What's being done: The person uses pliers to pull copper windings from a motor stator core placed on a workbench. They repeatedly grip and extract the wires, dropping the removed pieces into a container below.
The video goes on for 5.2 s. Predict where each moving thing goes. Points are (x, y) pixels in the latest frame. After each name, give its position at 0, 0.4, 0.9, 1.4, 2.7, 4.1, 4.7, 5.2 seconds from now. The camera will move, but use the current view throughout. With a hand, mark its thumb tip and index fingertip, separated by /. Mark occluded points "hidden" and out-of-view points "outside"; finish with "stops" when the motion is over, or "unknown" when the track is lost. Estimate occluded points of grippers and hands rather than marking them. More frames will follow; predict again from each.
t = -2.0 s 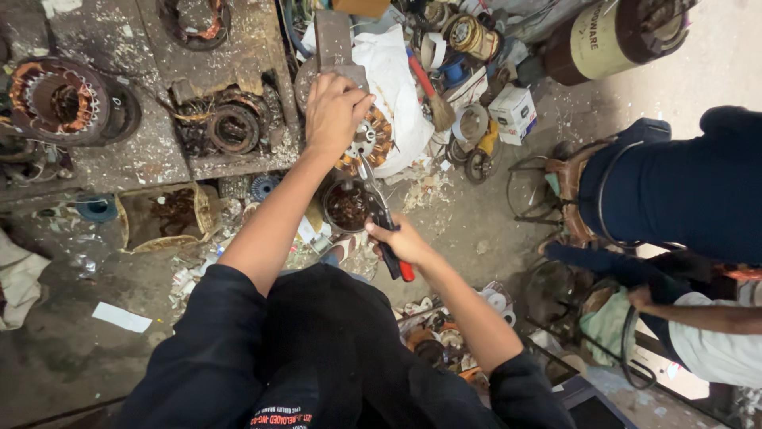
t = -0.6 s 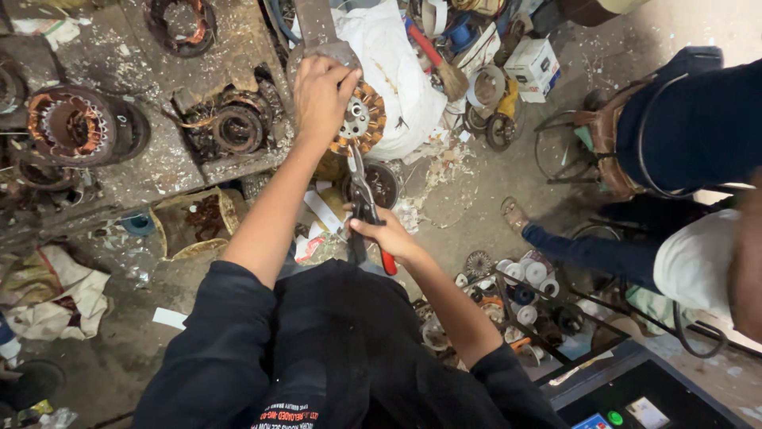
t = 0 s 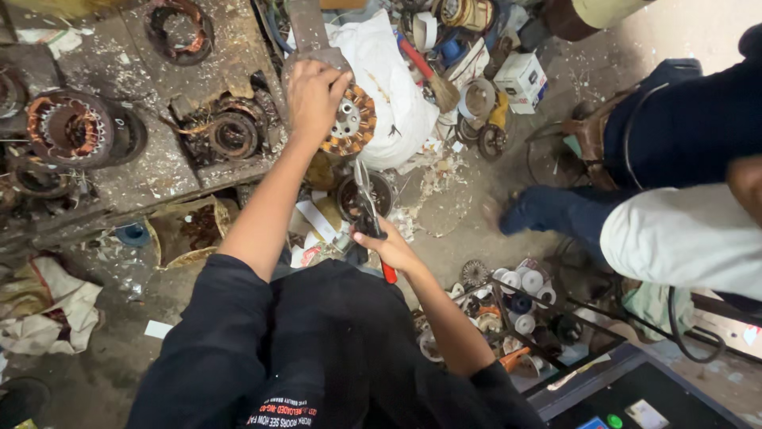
red and black handled pliers: (368, 217) (359, 209) (358, 210) (356, 217) (348, 205) (370, 203) (376, 202) (376, 198)
right hand: (353, 234)/(351, 213) (350, 225)/(342, 214) (337, 217)/(338, 213) (348, 236)/(340, 219) (327, 211)/(335, 214) (364, 213)/(351, 213) (364, 211)/(368, 218) (363, 210)/(360, 210)

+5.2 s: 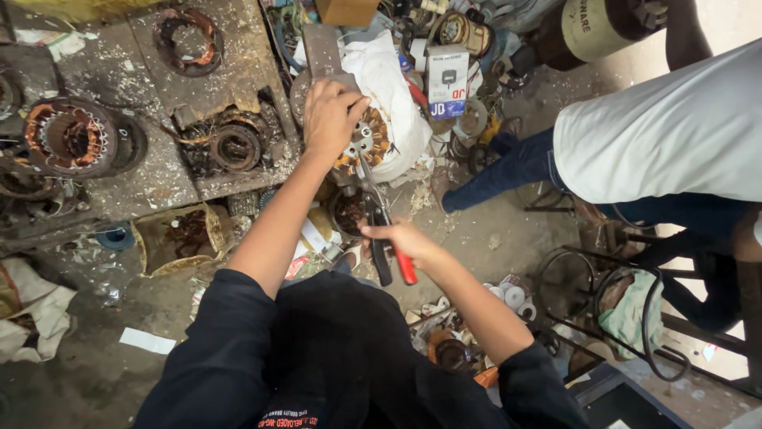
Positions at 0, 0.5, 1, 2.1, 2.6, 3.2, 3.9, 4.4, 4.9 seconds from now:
red and black handled pliers: (377, 219) (378, 229) (356, 227) (356, 213) (354, 214) (366, 217) (371, 216) (365, 215) (352, 235)
round stator with copper windings: (356, 139) (355, 135) (341, 131) (344, 129) (343, 128) (343, 128) (344, 132) (343, 133) (331, 147)
left hand: (369, 101)/(362, 98) (367, 94)/(360, 91) (352, 86)/(342, 82) (351, 85)/(343, 85) (351, 85)/(344, 85) (352, 83)/(344, 83) (352, 89)/(344, 87) (349, 97)/(341, 98) (331, 112)/(329, 109)
right hand: (364, 231)/(361, 230) (360, 235)/(359, 216) (348, 248)/(338, 231) (338, 221)/(343, 217) (330, 222)/(331, 213) (349, 234)/(352, 217) (367, 225)/(351, 230) (354, 228)/(347, 226) (339, 243)/(345, 247)

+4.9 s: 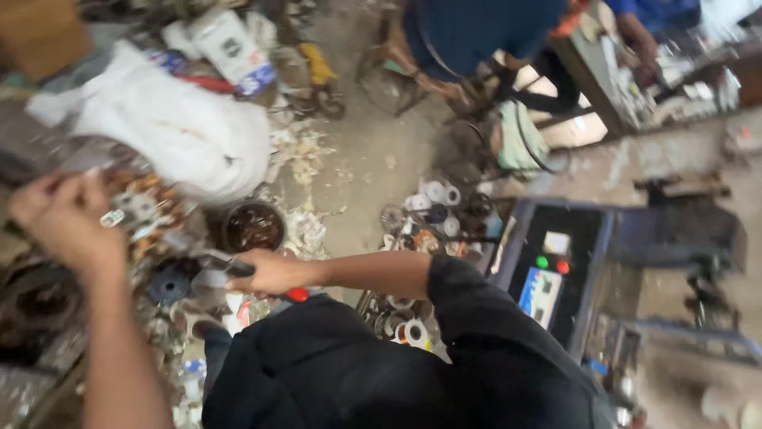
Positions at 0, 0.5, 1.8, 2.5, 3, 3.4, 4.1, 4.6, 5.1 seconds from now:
red and black handled pliers: (239, 269) (225, 257) (325, 252) (352, 236) (335, 230) (295, 256) (253, 273) (248, 270) (251, 260)
round stator with copper windings: (133, 214) (131, 208) (122, 197) (122, 194) (144, 202) (150, 201) (159, 197) stops
left hand: (96, 182)/(92, 179) (86, 175)/(84, 171) (82, 144)/(71, 152) (67, 150)/(58, 154) (102, 151)/(87, 149) (124, 147)/(109, 150) (125, 144)/(116, 147) (126, 145)/(121, 150) (128, 147)/(125, 152)
right hand: (232, 288)/(243, 284) (211, 286)/(229, 287) (326, 234)/(318, 240) (344, 226)/(333, 237) (325, 239)/(314, 240) (285, 268)/(276, 270) (256, 293)/(250, 292) (247, 283)/(238, 277) (250, 279)/(246, 276)

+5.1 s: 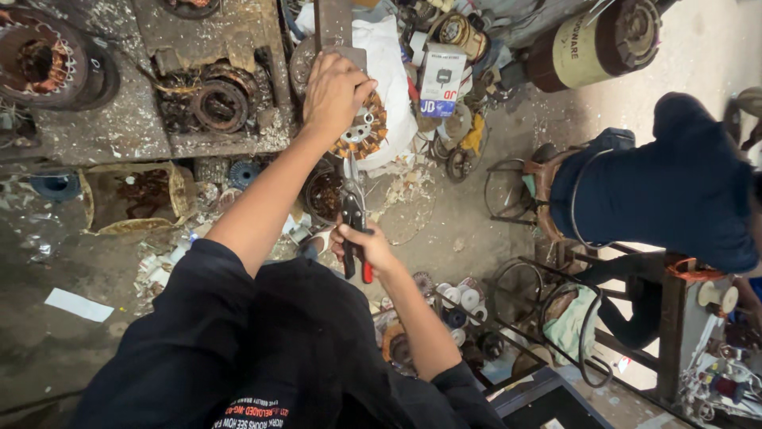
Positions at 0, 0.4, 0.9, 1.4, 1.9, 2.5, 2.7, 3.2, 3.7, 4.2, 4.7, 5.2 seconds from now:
red and black handled pliers: (354, 217) (347, 215) (344, 207) (353, 211) (360, 205) (358, 206) (357, 211) (337, 198) (349, 216) (391, 242) (352, 229) (355, 219)
round stator with copper windings: (355, 125) (353, 125) (352, 124) (351, 120) (353, 121) (352, 122) (348, 122) (341, 126) (339, 121) (346, 121) (349, 127) (350, 128)
left hand: (375, 83)/(366, 83) (374, 82)/(367, 81) (375, 80)/(364, 81) (374, 80)/(364, 78) (374, 84)/(365, 83) (373, 82)/(364, 80) (369, 81)/(360, 79) (368, 85)/(355, 80) (375, 78)/(356, 75) (351, 73)/(340, 70) (369, 83)/(359, 80) (370, 82)/(358, 83)
right hand: (342, 228)/(339, 224) (327, 223)/(330, 215) (328, 206)/(340, 203) (336, 225)/(344, 223) (349, 216)/(340, 212) (342, 213)/(347, 224) (341, 214)/(343, 215) (321, 216)/(325, 214) (331, 233)/(334, 220) (372, 247)/(374, 228) (339, 244)/(332, 224) (343, 238)/(333, 217)

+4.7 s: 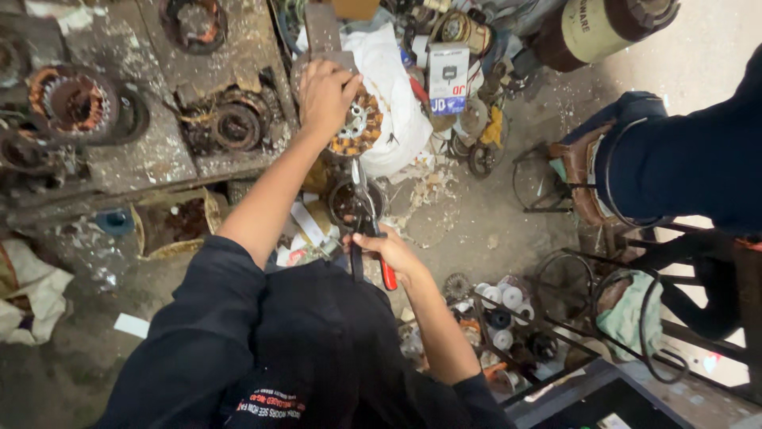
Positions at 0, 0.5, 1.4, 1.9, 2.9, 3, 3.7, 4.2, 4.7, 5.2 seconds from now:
red and black handled pliers: (366, 222) (368, 213) (372, 208) (371, 203) (386, 200) (393, 199) (392, 199) (388, 196) (379, 200) (389, 225)
right hand: (354, 237)/(346, 220) (358, 231)/(348, 213) (355, 218)/(354, 218) (357, 212)/(367, 213) (380, 213)/(372, 206) (385, 212)/(377, 210) (384, 212)/(382, 211) (380, 210)/(379, 205) (362, 214)/(366, 198) (373, 240)/(369, 220)

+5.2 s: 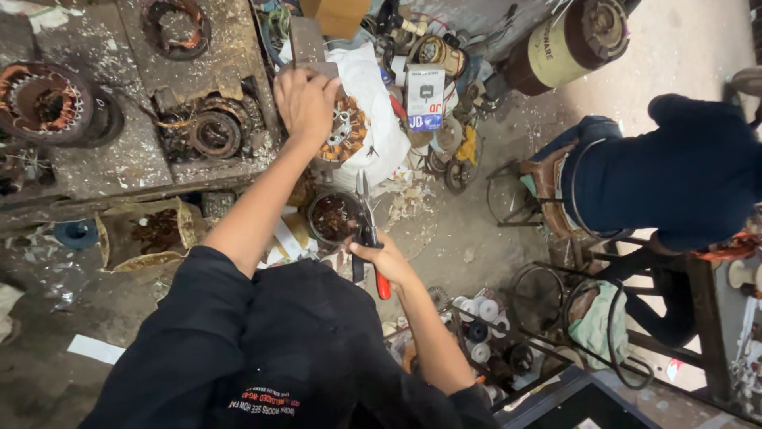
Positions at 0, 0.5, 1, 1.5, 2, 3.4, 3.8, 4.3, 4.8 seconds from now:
red and black handled pliers: (368, 232) (353, 223) (347, 222) (342, 219) (336, 221) (344, 223) (340, 218) (337, 212) (350, 221)
left hand: (341, 80)/(328, 82) (349, 86)/(340, 87) (347, 88)/(336, 90) (346, 90)/(334, 91) (344, 91)/(332, 97) (344, 88)/(333, 92) stops
right hand: (353, 246)/(349, 227) (341, 242)/(332, 226) (340, 242)/(325, 227) (332, 240)/(316, 225) (316, 229)/(318, 229) (328, 234)/(326, 221) (326, 230)/(321, 219) (317, 220)/(325, 218) (335, 230)/(334, 226)

